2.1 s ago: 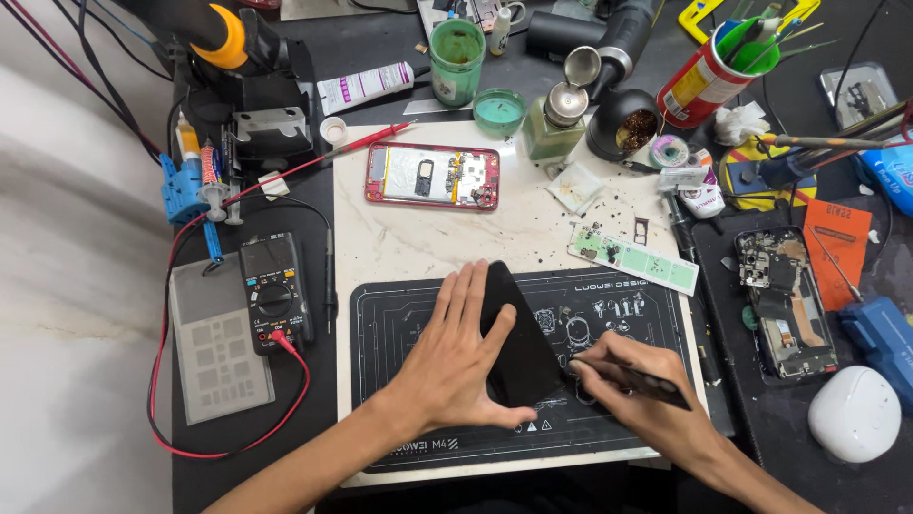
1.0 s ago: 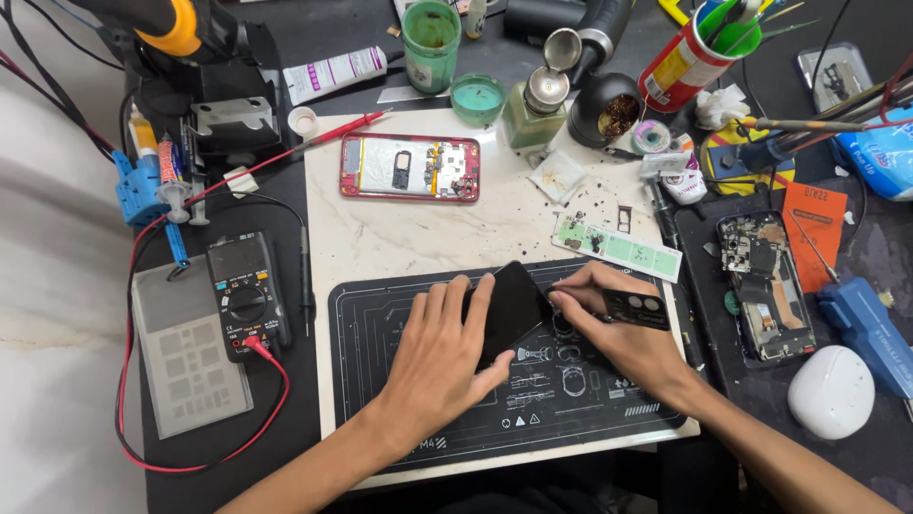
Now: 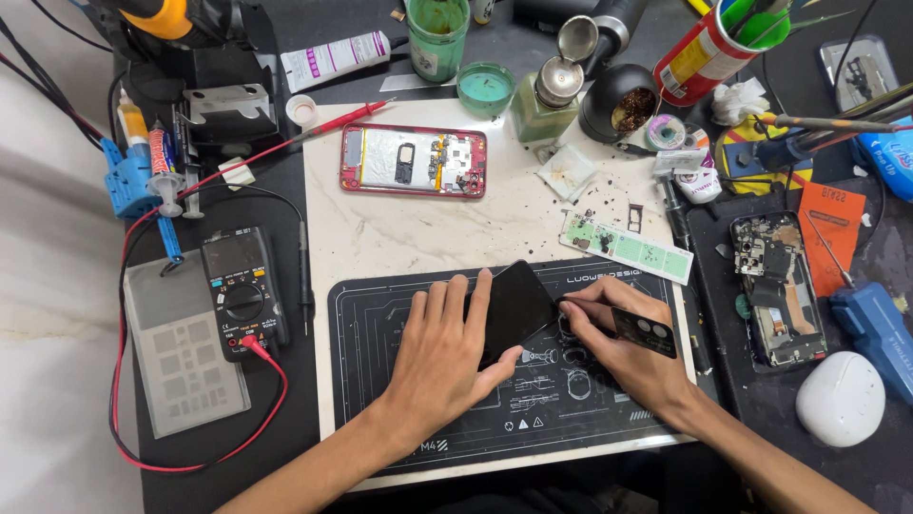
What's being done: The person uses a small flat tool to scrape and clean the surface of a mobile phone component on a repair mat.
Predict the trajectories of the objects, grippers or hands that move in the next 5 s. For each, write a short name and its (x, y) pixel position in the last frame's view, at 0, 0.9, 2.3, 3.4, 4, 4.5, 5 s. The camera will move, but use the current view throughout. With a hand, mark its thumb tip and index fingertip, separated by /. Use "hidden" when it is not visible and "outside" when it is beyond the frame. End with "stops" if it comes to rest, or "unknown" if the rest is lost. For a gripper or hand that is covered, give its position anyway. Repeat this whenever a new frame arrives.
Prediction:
flat black scraper tool: (622, 324) (599, 317) (606, 295) (594, 295) (587, 302) (574, 282) (575, 284)
right hand: (566, 313)/(570, 307) (555, 295)/(562, 290) (549, 279)/(554, 277) (541, 279)/(546, 276) (542, 283)/(550, 279) (529, 269)/(536, 264) (530, 269)/(539, 266)

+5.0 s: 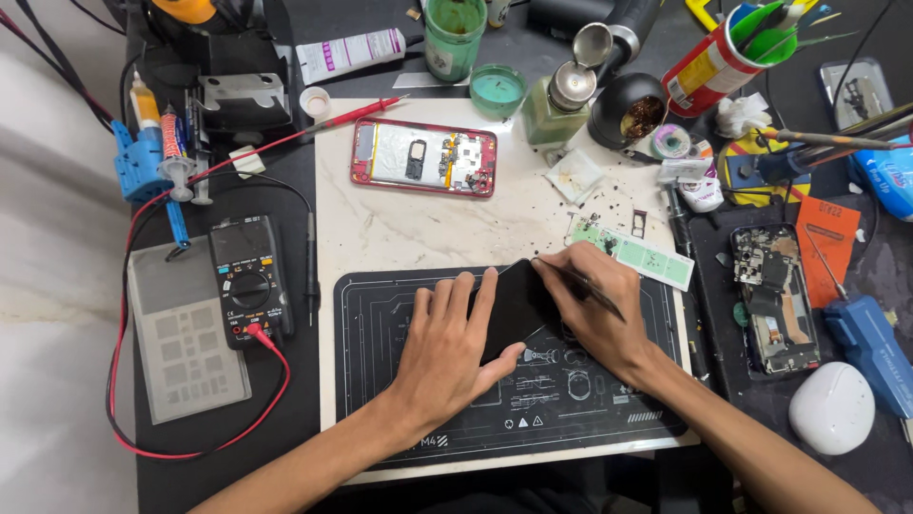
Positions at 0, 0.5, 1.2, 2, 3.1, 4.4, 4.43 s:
flat black scraper tool: (583, 286) (582, 292) (585, 294) (583, 295) (587, 271) (620, 333) (620, 333)
left hand: (519, 353)/(484, 274) (520, 354)/(485, 274) (518, 354)/(483, 273) (518, 356)/(483, 275) (514, 358)/(485, 276) (463, 354)/(495, 262) (476, 354)/(492, 259)
right hand: (540, 269)/(549, 267) (541, 270)/(549, 267) (542, 274)/(549, 271) (540, 273)/(550, 272) (539, 267)/(541, 261) (566, 332)/(563, 317) (566, 332)/(563, 318)

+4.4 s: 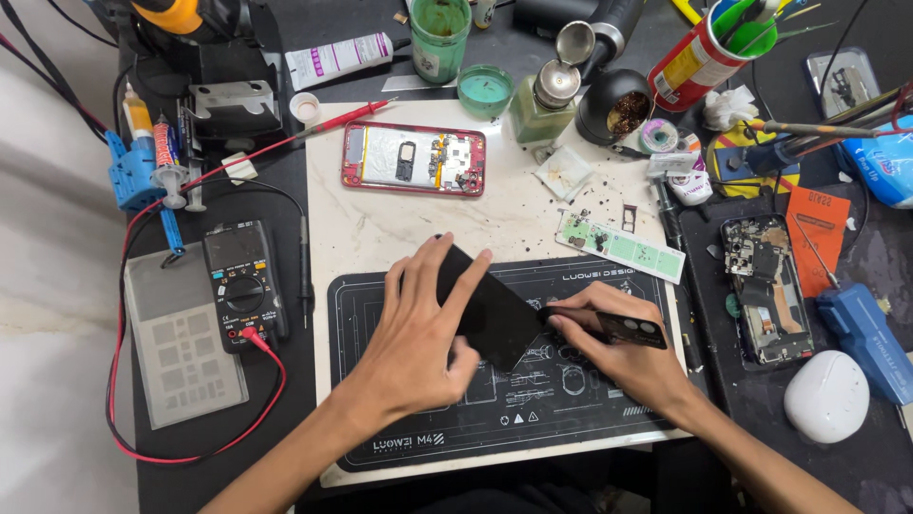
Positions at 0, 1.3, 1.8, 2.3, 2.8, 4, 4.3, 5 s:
flat black scraper tool: (609, 324) (595, 351) (530, 298) (494, 254) (584, 327) (507, 265) (566, 309) (539, 292)
left hand: (467, 349)/(479, 254) (517, 376)/(453, 287) stops
right hand: (556, 325)/(553, 311) (554, 329)/(549, 306) (495, 279)/(490, 261) (460, 251)/(464, 244) (543, 318)/(541, 308) (473, 266)/(477, 260) (527, 309)/(528, 301) (500, 287)/(497, 268)

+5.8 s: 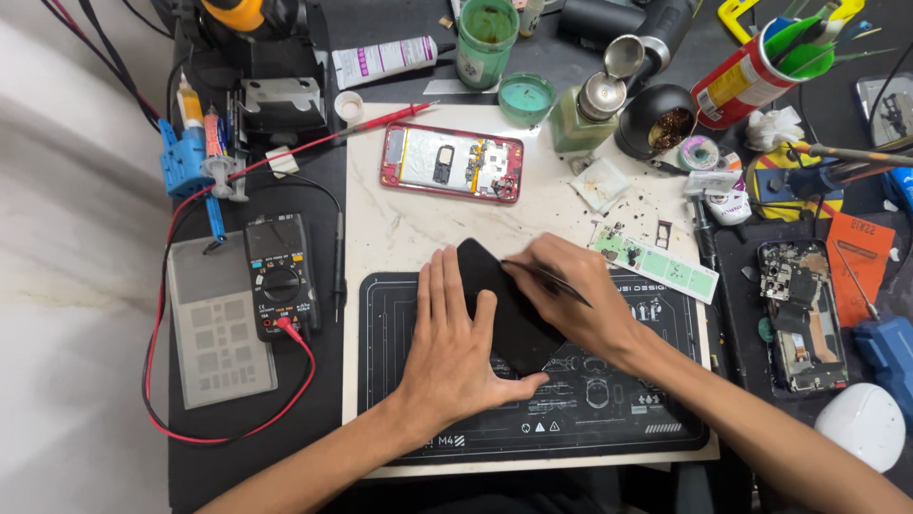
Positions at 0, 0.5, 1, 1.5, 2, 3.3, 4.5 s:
flat black scraper tool: (549, 278) (599, 324) (603, 326) (632, 341) (615, 343) (581, 311) (598, 296)
right hand: (510, 273)/(518, 268) (554, 311)/(556, 301) (556, 316)/(561, 306) (578, 332)/(581, 325) (568, 327)/(570, 310) (539, 301)/(544, 294) (554, 302)/(552, 290)

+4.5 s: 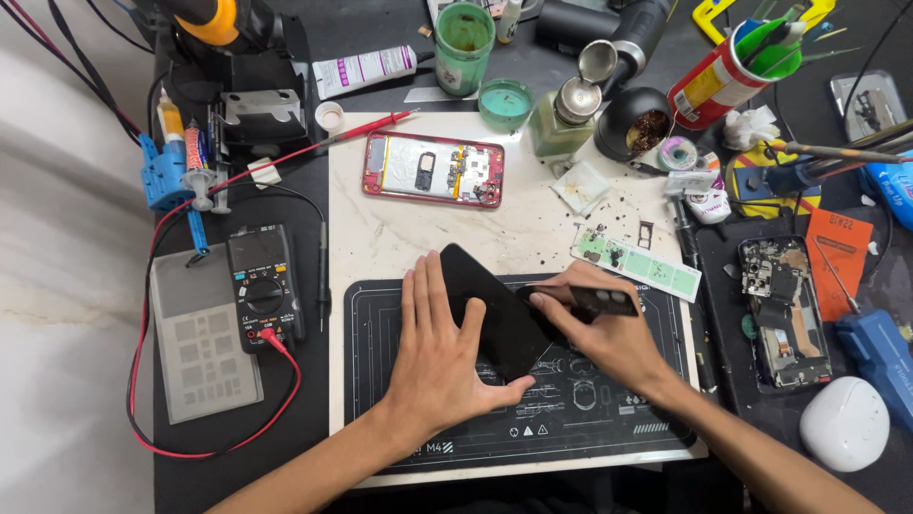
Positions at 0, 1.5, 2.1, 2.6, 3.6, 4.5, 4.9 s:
flat black scraper tool: (582, 297) (622, 344) (599, 350) (604, 355) (599, 340) (638, 372) hidden
right hand: (538, 305)/(536, 293) (575, 340)/(581, 334) (555, 330)/(558, 323) (557, 335)/(562, 328) (552, 327)/(559, 325) (588, 355)/(591, 343) (746, 361)/(754, 346)

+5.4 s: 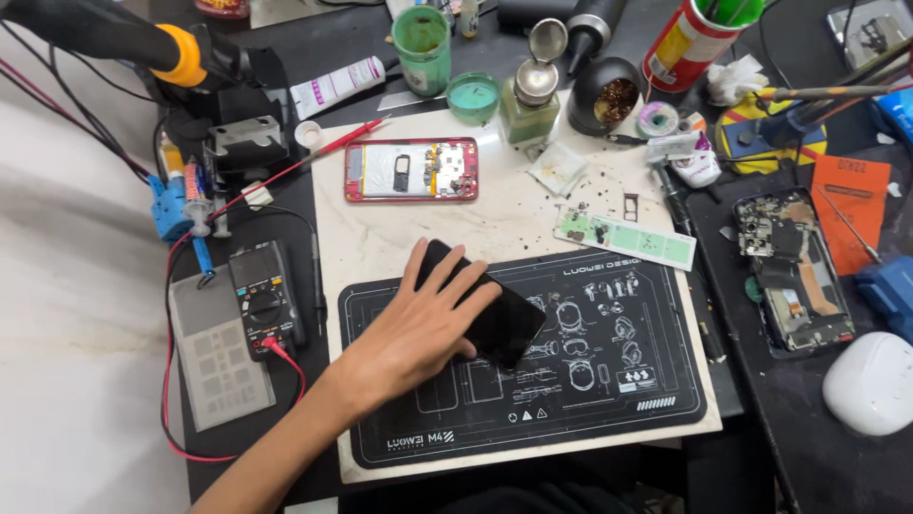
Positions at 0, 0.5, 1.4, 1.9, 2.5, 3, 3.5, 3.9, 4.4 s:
black phone screen panel: (485, 307) (480, 325) stops
flat black scraper tool: hidden hidden (567, 275) (568, 277) (568, 279) (562, 284) (545, 285) stops
left hand: (471, 356)/(492, 287) (492, 362)/(462, 280) (499, 357)/(451, 285) stops
right hand: (800, 349)/(809, 332) (786, 338)/(792, 318) (516, 280)/(526, 281) (515, 281)/(526, 284) (514, 283)/(528, 284) (512, 285)/(521, 287) (504, 281)/(511, 278) stops

